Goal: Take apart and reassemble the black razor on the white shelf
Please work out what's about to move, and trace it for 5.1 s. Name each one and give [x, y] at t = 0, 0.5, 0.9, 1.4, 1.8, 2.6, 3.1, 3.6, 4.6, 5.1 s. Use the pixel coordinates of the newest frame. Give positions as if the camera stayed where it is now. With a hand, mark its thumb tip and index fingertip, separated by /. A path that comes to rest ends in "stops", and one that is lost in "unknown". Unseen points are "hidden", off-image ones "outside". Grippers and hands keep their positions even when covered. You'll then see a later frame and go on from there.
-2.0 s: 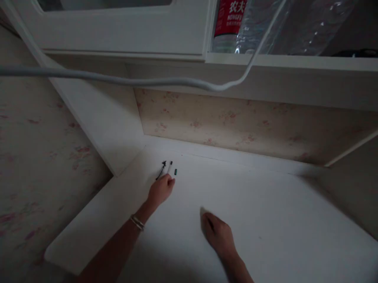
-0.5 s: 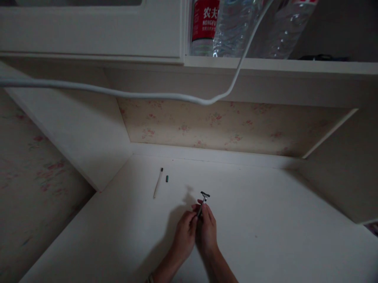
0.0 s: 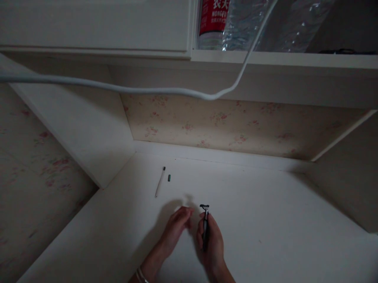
black razor handle: [205, 229] [196, 239] [194, 239] [194, 238] [208, 206] [211, 183] [211, 184] [211, 185] [209, 188] [209, 188]
green razor cartridge: [204, 206] [191, 214] [190, 215] [186, 211] [185, 208] [190, 221] [192, 221] [192, 214] [192, 213] [189, 210]
left hand: [190, 211]/[195, 212] [187, 214]/[194, 211] [186, 215]/[193, 212] [181, 211]/[189, 208] [184, 214]/[186, 203] [188, 217]/[187, 214] [189, 220]/[187, 217] [188, 216]/[187, 214] [187, 212]/[188, 212] [184, 209]/[186, 210]
right hand: [209, 214]/[202, 217] [196, 221]/[190, 232] [195, 223]/[191, 234] [195, 223]/[191, 234] [204, 206]/[202, 199] [210, 183]/[211, 185] [208, 184]/[211, 185] [210, 186]/[208, 186] [200, 211]/[198, 221] [199, 205]/[196, 212]

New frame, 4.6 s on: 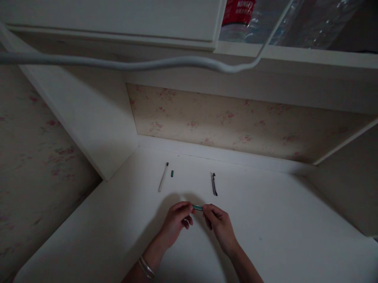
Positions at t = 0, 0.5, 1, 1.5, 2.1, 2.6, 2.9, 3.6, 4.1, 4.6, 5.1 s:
green razor cartridge: [198, 208] [196, 205] [184, 198] [180, 195] [182, 193] stops
white toothbrush: [163, 177] [163, 177] [163, 177] [177, 185] [198, 198] [187, 211] [187, 213] [186, 213] [193, 208] [186, 213] [189, 211]
left hand: [192, 207]/[192, 207] [189, 203]/[191, 205] [178, 200]/[177, 198] [176, 199]/[176, 197] [177, 197]/[178, 195] stops
right hand: [205, 207]/[203, 216] [204, 200]/[200, 207] [164, 194]/[163, 185] unknown

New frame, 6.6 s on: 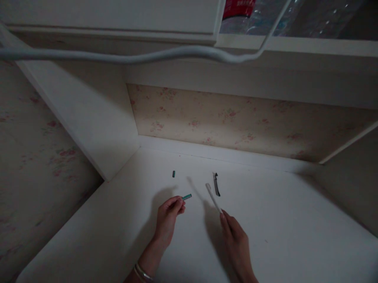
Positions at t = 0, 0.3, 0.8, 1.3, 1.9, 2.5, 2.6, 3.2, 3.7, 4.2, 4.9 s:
black razor handle: [216, 185] [216, 185] [216, 185] [216, 185] [216, 185] [216, 185] [216, 185] [216, 185] [216, 185] [216, 185] [211, 190]
green razor cartridge: [187, 197] [188, 197] [193, 201] [196, 205] [197, 206] [213, 200] [226, 191] [265, 193] stops
white toothbrush: [215, 201] [245, 192] [251, 191] [251, 190] [254, 193] stops
green razor cartridge: [174, 174] [174, 174] [174, 174] [174, 174] [174, 174] [174, 174] [174, 174] [174, 174] [174, 174] [173, 174] [190, 196]
left hand: [182, 200]/[183, 199] [183, 200]/[184, 199] [187, 203]/[188, 203] [191, 205]/[192, 206] [193, 206]/[194, 206] [193, 206]/[194, 205] [193, 206]/[194, 205] [189, 207]/[191, 208] [171, 180]/[174, 174] [175, 177]/[178, 172] [187, 197]/[190, 193]
right hand: [223, 218]/[219, 212] [251, 204]/[250, 198] [257, 198]/[259, 203] [255, 196]/[256, 200] [215, 208]/[209, 199] [218, 203]/[214, 200] [229, 196]/[228, 195] [263, 194]/[265, 195] [264, 195]/[265, 197] [223, 187]/[224, 185] [212, 182]/[210, 186]

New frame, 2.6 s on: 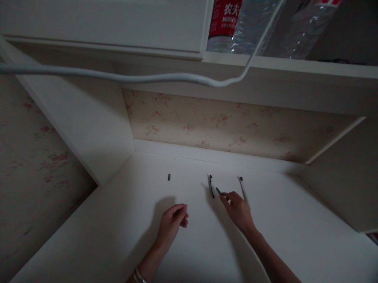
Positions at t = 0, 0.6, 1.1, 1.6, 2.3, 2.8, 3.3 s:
black razor handle: [211, 186] [211, 186] [211, 186] [211, 186] [205, 192] [199, 226] hidden
green razor cartridge: [219, 192] [256, 193] stops
green razor cartridge: [169, 177] [169, 177] [169, 177] [169, 177] [184, 198] [184, 202] [185, 206]
left hand: [187, 208]/[188, 207] [184, 209]/[186, 210] [166, 183]/[169, 178] [170, 180]/[174, 175] [182, 199]/[185, 195] [179, 205]/[183, 200] [180, 209]/[183, 202]
right hand: [223, 197]/[221, 196] [255, 194]/[257, 195] [255, 195]/[257, 197] [217, 188]/[218, 186] [207, 184]/[204, 188] [199, 213]/[195, 221] unknown

